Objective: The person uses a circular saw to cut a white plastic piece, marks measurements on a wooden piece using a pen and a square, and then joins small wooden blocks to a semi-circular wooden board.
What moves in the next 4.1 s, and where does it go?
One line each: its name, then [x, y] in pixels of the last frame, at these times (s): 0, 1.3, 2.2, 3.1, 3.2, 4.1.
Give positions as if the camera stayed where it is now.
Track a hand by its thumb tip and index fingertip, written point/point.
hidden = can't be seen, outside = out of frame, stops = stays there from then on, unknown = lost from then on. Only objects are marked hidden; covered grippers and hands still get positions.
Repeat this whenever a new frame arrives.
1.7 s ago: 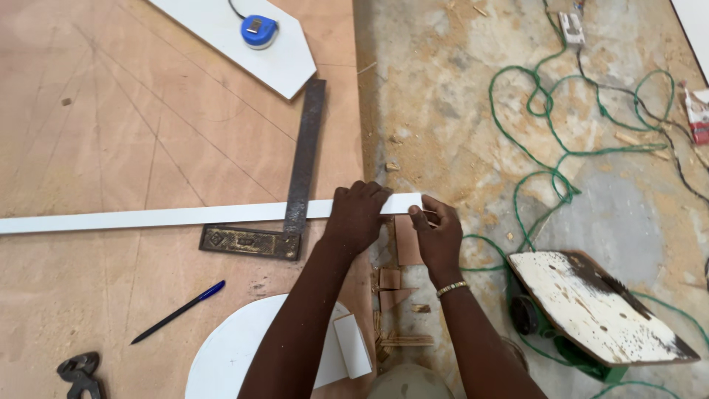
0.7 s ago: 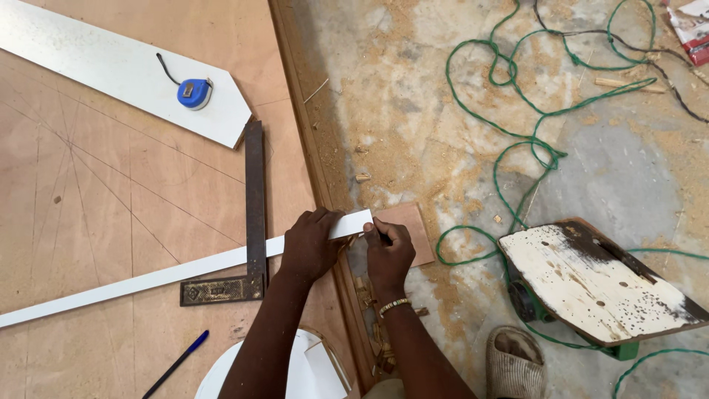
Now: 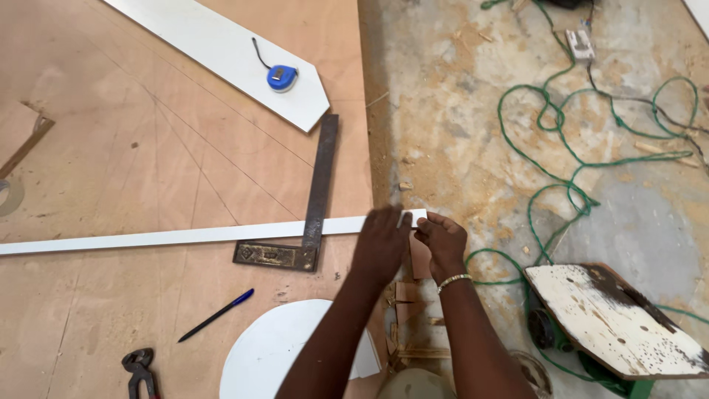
left hand: [402, 232]/[405, 213] [416, 246]/[415, 224] [403, 230]/[409, 213] [420, 230]/[415, 227] [421, 227]/[415, 222] [406, 229]/[401, 226]
right hand: [422, 221]/[423, 214] [426, 223]/[429, 215] [416, 231]/[421, 214] [429, 239]/[428, 226] [431, 238]/[429, 228] [289, 271]/[281, 264]

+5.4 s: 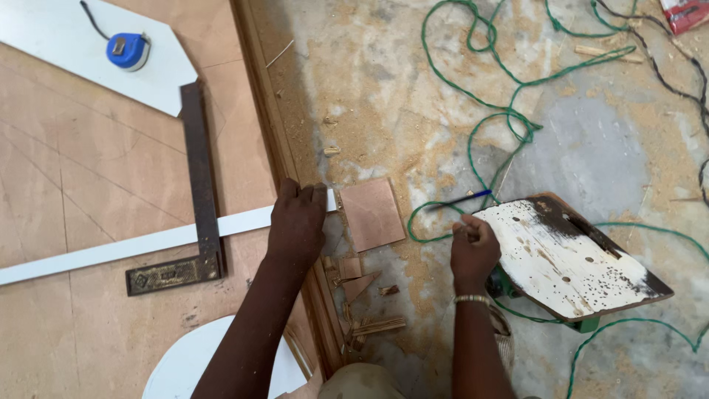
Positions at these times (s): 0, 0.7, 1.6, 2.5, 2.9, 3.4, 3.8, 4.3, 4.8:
metal try square: [204, 202] [204, 202] [204, 202] [204, 202] [204, 202] [204, 202] [204, 202] [290, 179] [306, 172]
blue-capped pen: [460, 201] [449, 186] [245, 190] [243, 176] [266, 118] [189, 343] [142, 328] stops
small white block: [321, 202] [323, 207] hidden [312, 198] [208, 258] [35, 359] [80, 330] stops
left hand: [310, 218]/[321, 192] [312, 218]/[320, 188] [327, 216]/[325, 202] [335, 208]/[335, 198] [324, 211]/[325, 201] [72, 328]/[25, 311] [214, 298]/[198, 269] [288, 245]/[286, 236] [289, 250]/[304, 206]
right hand: [458, 225]/[465, 220] [425, 186]/[438, 180] [245, 220]/[251, 207] [248, 205]/[257, 190] [238, 149]/[250, 142] [194, 372]/[186, 353] [338, 215]/[375, 200] [369, 207]/[384, 195] [327, 222]/[311, 237]

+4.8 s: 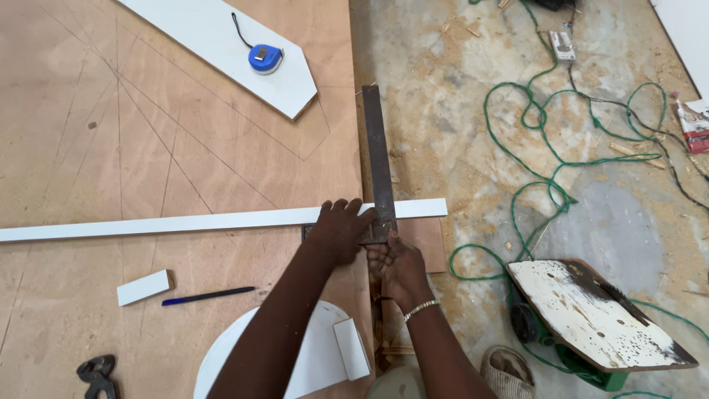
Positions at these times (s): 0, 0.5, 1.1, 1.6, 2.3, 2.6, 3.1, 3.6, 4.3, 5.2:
metal try square: [381, 183] [378, 184] [371, 183] [375, 183] [375, 185] [378, 186] [376, 186] [371, 187] stops
green circular saw: [589, 318] [589, 318] [593, 321] [564, 278] [438, 269] [445, 265] [444, 259] [437, 264] [432, 261] [429, 261]
left hand: [356, 246]/[378, 210] [346, 251]/[379, 218] [339, 253]/[373, 222] [348, 253]/[380, 219] [347, 254]/[377, 224] [354, 249]/[381, 220] [355, 250]/[382, 222] [349, 249]/[377, 221] [351, 255]/[376, 224] [353, 256]/[376, 226]
right hand: [393, 229]/[374, 241] [473, 298]/[469, 285] [626, 363]/[596, 347] [620, 316]/[613, 301] [454, 286]/[458, 264] [464, 288]/[466, 266] [461, 275]/[461, 252] [455, 291]/[456, 267] stops

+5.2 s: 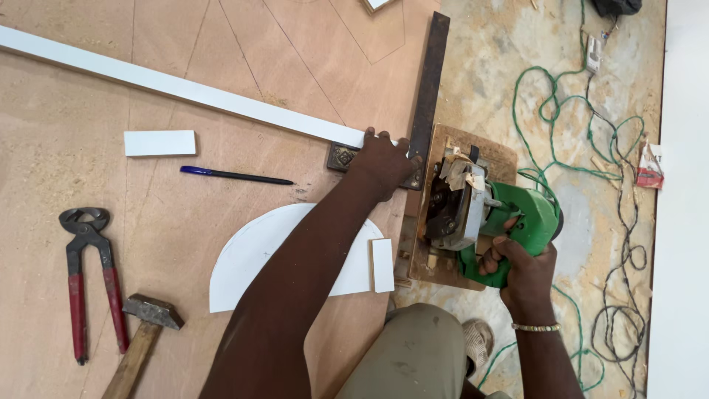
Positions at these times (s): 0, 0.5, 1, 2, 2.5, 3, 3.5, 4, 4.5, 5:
long white strip: [216, 99] [216, 99] [216, 99] [216, 99] [216, 99] [216, 99] [216, 99] [216, 99] [192, 87] [458, 70]
metal try square: [423, 116] [424, 116] [424, 117] [434, 103] [434, 103] [434, 103] [429, 107] [289, 3] outside outside
green circular saw: [479, 211] [481, 204] [482, 196] [519, 267] [532, 288] [515, 255] stops
small white block: hidden hidden hidden [426, 162] [395, 166] [435, 278] [291, 263] [298, 260] [299, 249] [293, 245]
left hand: [383, 184]/[416, 160] [391, 177]/[419, 161] [387, 184]/[416, 164] [446, 212]/[451, 191] [401, 180]/[377, 169] [439, 295]/[421, 271] [300, 272]/[273, 250] [304, 275]/[277, 251] [305, 265]/[279, 241] [385, 247]/[361, 222]
right hand: [499, 241]/[506, 225] [503, 233]/[509, 216] [507, 219]/[511, 204] [546, 326]/[540, 316] [512, 306]/[502, 302] [453, 240]/[444, 235] [419, 157]/[414, 159] [320, 50]/[311, 44] [368, 196]/[374, 169] [466, 251]/[460, 247]

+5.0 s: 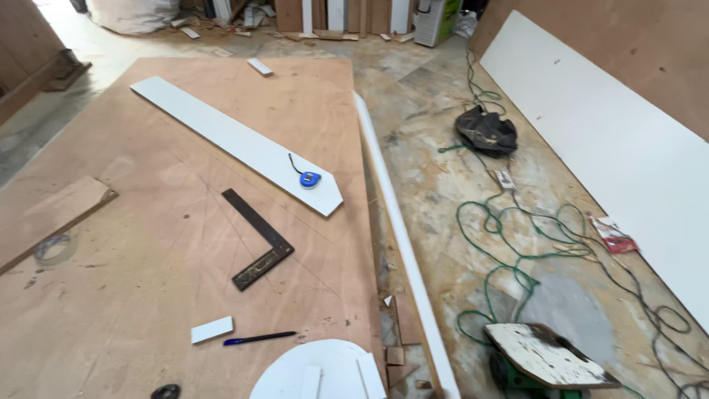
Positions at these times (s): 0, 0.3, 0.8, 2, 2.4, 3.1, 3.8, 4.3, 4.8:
long white strip: [401, 238] [432, 279] [390, 261] hidden hidden hidden hidden hidden hidden
small white block: [212, 329] [212, 329] [212, 329] [212, 329] [203, 336] outside outside stops
small white block: [371, 377] [371, 377] [371, 377] [371, 377] [367, 392] [365, 395] [374, 388] stops
left hand: [369, 370]/[347, 356] [450, 360]/[437, 345] [370, 362]/[361, 354] outside/[231, 385] [203, 344]/[203, 317] outside outside outside outside
right hand: [448, 361]/[450, 362] [461, 364]/[463, 365] [411, 338]/[405, 339] outside/[365, 387] outside/[375, 365] outside/[359, 378] outside outside outside

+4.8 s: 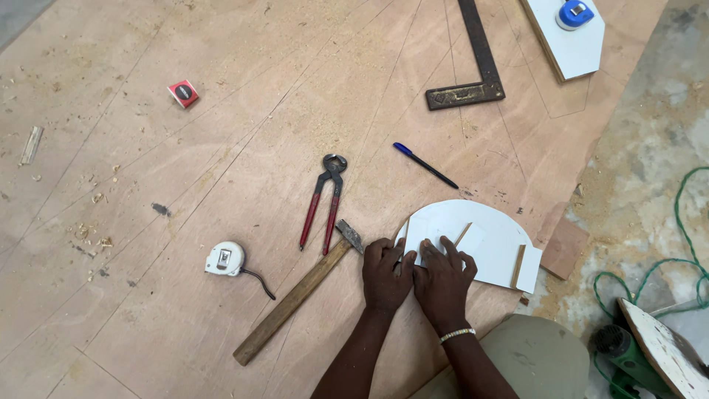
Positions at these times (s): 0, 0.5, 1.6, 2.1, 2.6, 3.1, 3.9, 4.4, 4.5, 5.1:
small white block: [415, 238] [414, 238] [405, 240] [404, 241] [398, 237] [407, 243] stops
small white block: [528, 269] [528, 269] [528, 269] [528, 269] [528, 269] [526, 271] [545, 270] [546, 273] [545, 269] [534, 271]
left hand: [413, 255]/[403, 244] [411, 254]/[401, 241] [398, 255]/[389, 245] [398, 253]/[394, 245] [395, 249]/[386, 253] [413, 267]/[389, 251] [538, 294]/[558, 246] [544, 294]/[558, 246] [542, 294]/[556, 245] [539, 267]/[537, 221]
right hand: [418, 268]/[423, 246] [418, 268]/[422, 247] [410, 268]/[413, 249] [408, 268]/[415, 251] [403, 265]/[409, 257] [522, 297]/[546, 282] [545, 296]/[547, 290] [551, 290]/[550, 295] [552, 289]/[552, 294] [541, 291]/[549, 288]

